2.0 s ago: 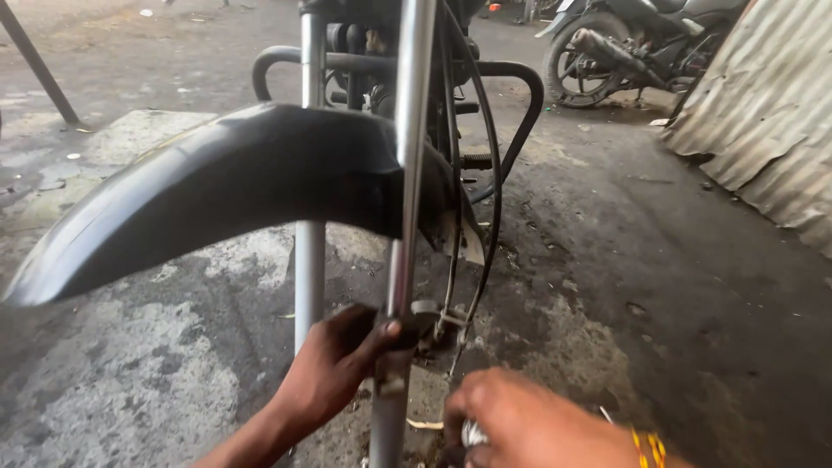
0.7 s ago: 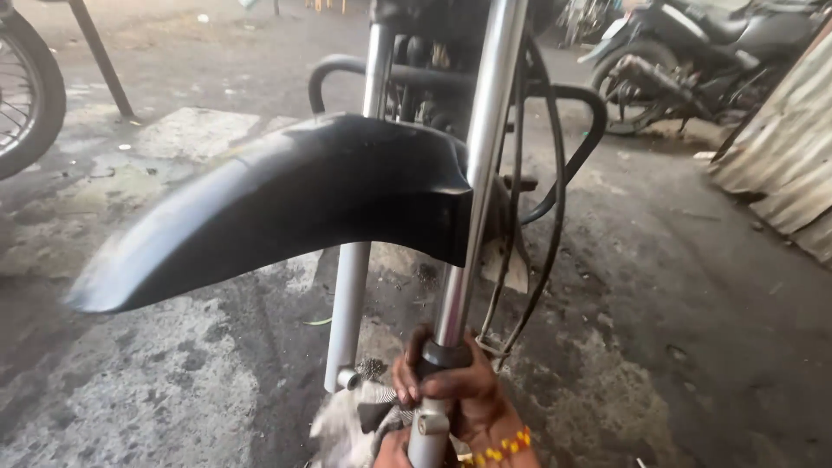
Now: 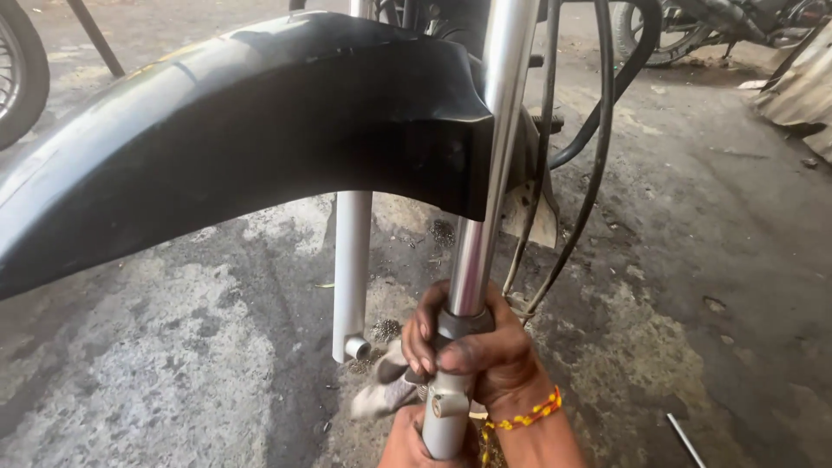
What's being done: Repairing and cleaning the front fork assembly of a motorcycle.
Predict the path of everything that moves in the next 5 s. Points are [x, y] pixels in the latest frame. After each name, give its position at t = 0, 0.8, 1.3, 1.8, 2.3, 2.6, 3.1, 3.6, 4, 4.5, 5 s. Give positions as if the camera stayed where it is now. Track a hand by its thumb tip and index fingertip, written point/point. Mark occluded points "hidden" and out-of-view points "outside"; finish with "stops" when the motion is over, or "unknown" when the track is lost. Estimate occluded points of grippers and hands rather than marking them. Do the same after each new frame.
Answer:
dirty striped cloth rag: [386, 387] [480, 395] [537, 399] [421, 410] [459, 295] [462, 311] [482, 330] [509, 377] [421, 413] [457, 435] [476, 422]
black rubber fork dust seal: [465, 324] [468, 242] [474, 232] stops
silver lower fork leg: [446, 413] [445, 394] [430, 421] [432, 439] stops
left hand: [468, 447]/[459, 438] [460, 452]/[452, 440] [463, 452]/[408, 433] [437, 367]/[424, 375] [429, 271]/[431, 282] [436, 272]/[449, 341] [464, 304]/[466, 320] [457, 369]/[423, 380] [456, 455]/[425, 396] [450, 410]/[443, 387] [446, 333]/[431, 313]
right hand: [445, 355]/[429, 316] [427, 252]/[447, 246] [574, 289]/[563, 294] [548, 307]/[536, 296] [497, 305]/[477, 292] [495, 299]/[472, 336] [511, 348]/[479, 343] [624, 328]/[619, 337] [475, 422]/[475, 378] [497, 398]/[482, 386] [480, 368]/[480, 346]

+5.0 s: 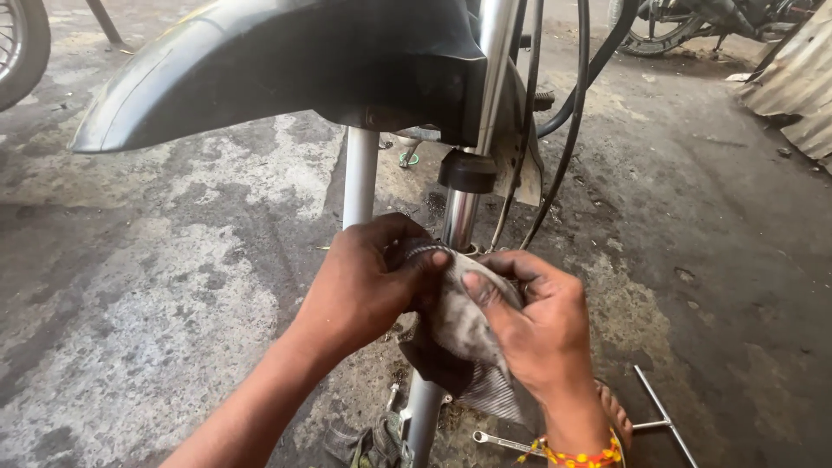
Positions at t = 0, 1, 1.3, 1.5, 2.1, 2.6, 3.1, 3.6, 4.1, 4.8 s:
dirty striped cloth rag: [463, 330] [451, 322] [451, 315] [455, 316] [509, 292] [456, 280] [502, 262] [504, 269] [502, 290] [483, 265]
silver lower fork leg: [424, 403] [424, 403] [424, 403] [424, 403] [438, 344] [433, 352] [441, 346] [436, 351] [439, 356] [431, 368]
left hand: [440, 258]/[428, 248] [419, 253]/[404, 276] [422, 254]/[407, 276] [423, 258]/[412, 275] [468, 340]/[438, 331] [463, 358]/[465, 351] [475, 354]/[451, 325] [471, 364]/[455, 336] [477, 364]/[476, 339] [456, 327]/[464, 309]
right hand: [467, 288]/[467, 275] [484, 276]/[486, 279] [489, 272]/[490, 273] [494, 267]/[495, 270] [539, 277]/[534, 275] [447, 289]/[456, 277] [454, 287]/[463, 273] [492, 281]/[502, 262] [486, 298]/[492, 283] [482, 284]/[459, 276]

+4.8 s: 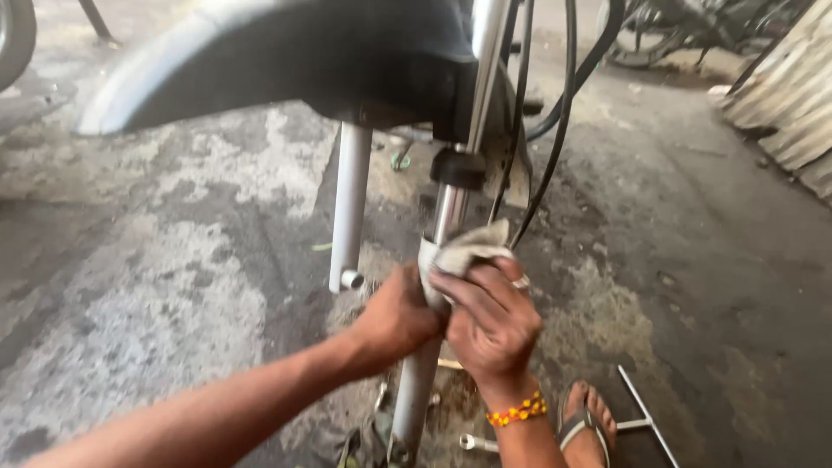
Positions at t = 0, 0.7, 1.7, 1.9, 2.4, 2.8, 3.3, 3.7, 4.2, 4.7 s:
dirty striped cloth rag: [473, 254] [481, 286] [479, 265] [474, 294] [480, 248] [465, 275] [471, 289] [496, 289] [444, 338] [434, 332]
silver lower fork leg: [420, 354] [420, 349] [422, 356] [418, 356] [436, 306] [429, 308] [427, 310] [408, 419] stops
left hand: [445, 316]/[453, 298] [445, 330]/[453, 288] [457, 330]/[465, 308] [458, 341]/[465, 314] [462, 319]/[447, 271] [461, 324]/[449, 272] [454, 334]/[459, 301] [406, 263]/[400, 251] [435, 288]/[418, 281] [428, 275]/[396, 287]
right hand: [471, 272]/[450, 265] [489, 275]/[492, 270] [484, 270]/[478, 260] [493, 274]/[489, 265] [482, 266]/[474, 257] [485, 269]/[476, 250] [492, 271]/[487, 255] [527, 272]/[537, 252] [478, 299]/[477, 302] [477, 295]/[478, 308]

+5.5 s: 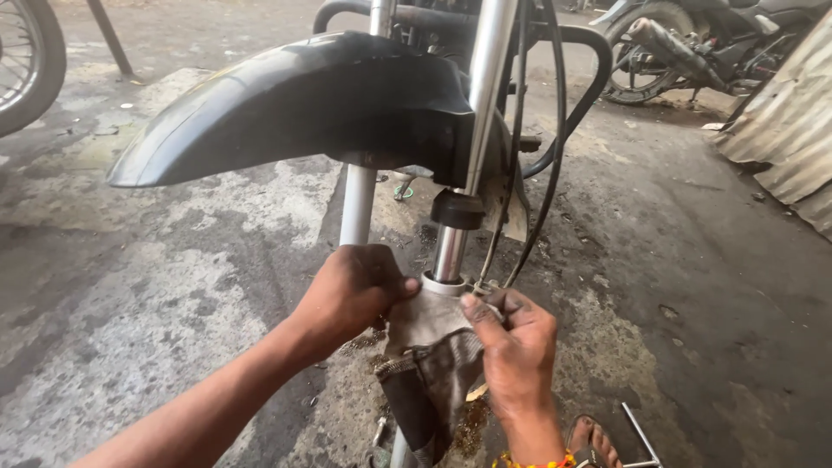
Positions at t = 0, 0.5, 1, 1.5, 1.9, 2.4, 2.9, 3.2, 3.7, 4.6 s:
dirty striped cloth rag: [429, 361] [427, 366] [437, 371] [429, 365] [434, 378] [472, 365] [422, 315] [441, 298] [436, 325] [439, 295]
silver lower fork leg: [439, 291] [439, 291] [439, 291] [439, 291] [439, 291] [439, 291] [419, 372] [409, 353] [412, 373] [414, 374]
left hand: [414, 286]/[402, 300] [420, 296]/[395, 308] [418, 303]/[398, 314] [423, 295]/[401, 308] [436, 305]/[406, 316] [431, 323]/[398, 331] [455, 380]/[437, 349] [460, 383]/[432, 358] [456, 417]/[452, 384] [461, 410]/[449, 388]
right hand: [470, 303]/[474, 315] [471, 303]/[475, 318] [474, 309]/[482, 324] [473, 294]/[478, 310] [470, 292]/[466, 296] [483, 306]/[473, 308] [468, 309]/[457, 315] [428, 296]/[453, 300] [411, 316]/[401, 299] [399, 300]/[408, 286]

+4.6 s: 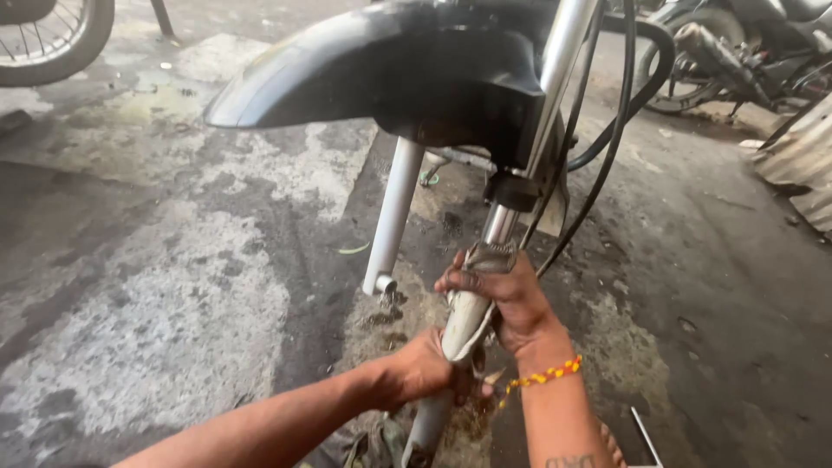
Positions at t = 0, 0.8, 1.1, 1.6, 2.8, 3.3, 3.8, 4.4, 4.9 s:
dirty striped cloth rag: [489, 276] [511, 309] [538, 358] [434, 321] [498, 274] [494, 280] [495, 282] [501, 283] [508, 289]
silver lower fork leg: [455, 348] [456, 357] [427, 433] [459, 353] [460, 342] [457, 347] stops
left hand: [490, 392]/[479, 370] [490, 389]/[476, 362] [484, 347]/[482, 345] [493, 380]/[488, 352] [486, 372]/[482, 350] [489, 378]/[490, 352] [486, 374]/[479, 348] [493, 379]/[489, 353] [488, 379]/[482, 356]
right hand: [450, 275]/[458, 264] [535, 273]/[512, 269] [506, 269]/[506, 263] [526, 238]/[471, 250] [482, 274]/[473, 247] [483, 278]/[475, 249] [481, 276]/[476, 246] [489, 279]/[482, 244] [505, 277]/[486, 242]

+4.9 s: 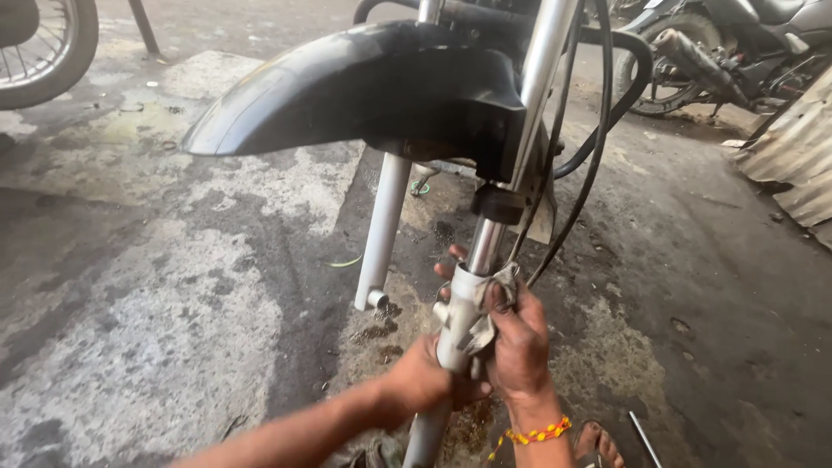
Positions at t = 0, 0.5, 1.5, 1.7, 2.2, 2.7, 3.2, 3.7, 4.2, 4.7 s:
dirty striped cloth rag: [494, 296] [486, 316] [480, 314] [473, 325] [474, 326] [485, 325] [509, 313] [457, 346] [441, 408] [425, 424]
silver lower fork leg: [450, 359] [441, 358] [446, 356] [444, 361] [446, 358] [448, 358] [447, 365] [441, 378] stops
left hand: [478, 387]/[471, 365] [478, 386]/[470, 377] [474, 389]/[476, 376] [472, 393]/[475, 378] [475, 390]/[474, 365] [484, 383]/[474, 351] [478, 400]/[475, 369] [427, 375]/[442, 351] [448, 290]/[443, 329] [460, 327]/[440, 345]
right hand: [490, 285]/[470, 250] [489, 288]/[457, 253] [502, 284]/[457, 280] [501, 280]/[455, 281] [500, 271]/[458, 277] [485, 268]/[455, 273] [552, 279]/[511, 284] [469, 364]/[464, 349] [454, 409]/[443, 382] [448, 442]/[433, 421]

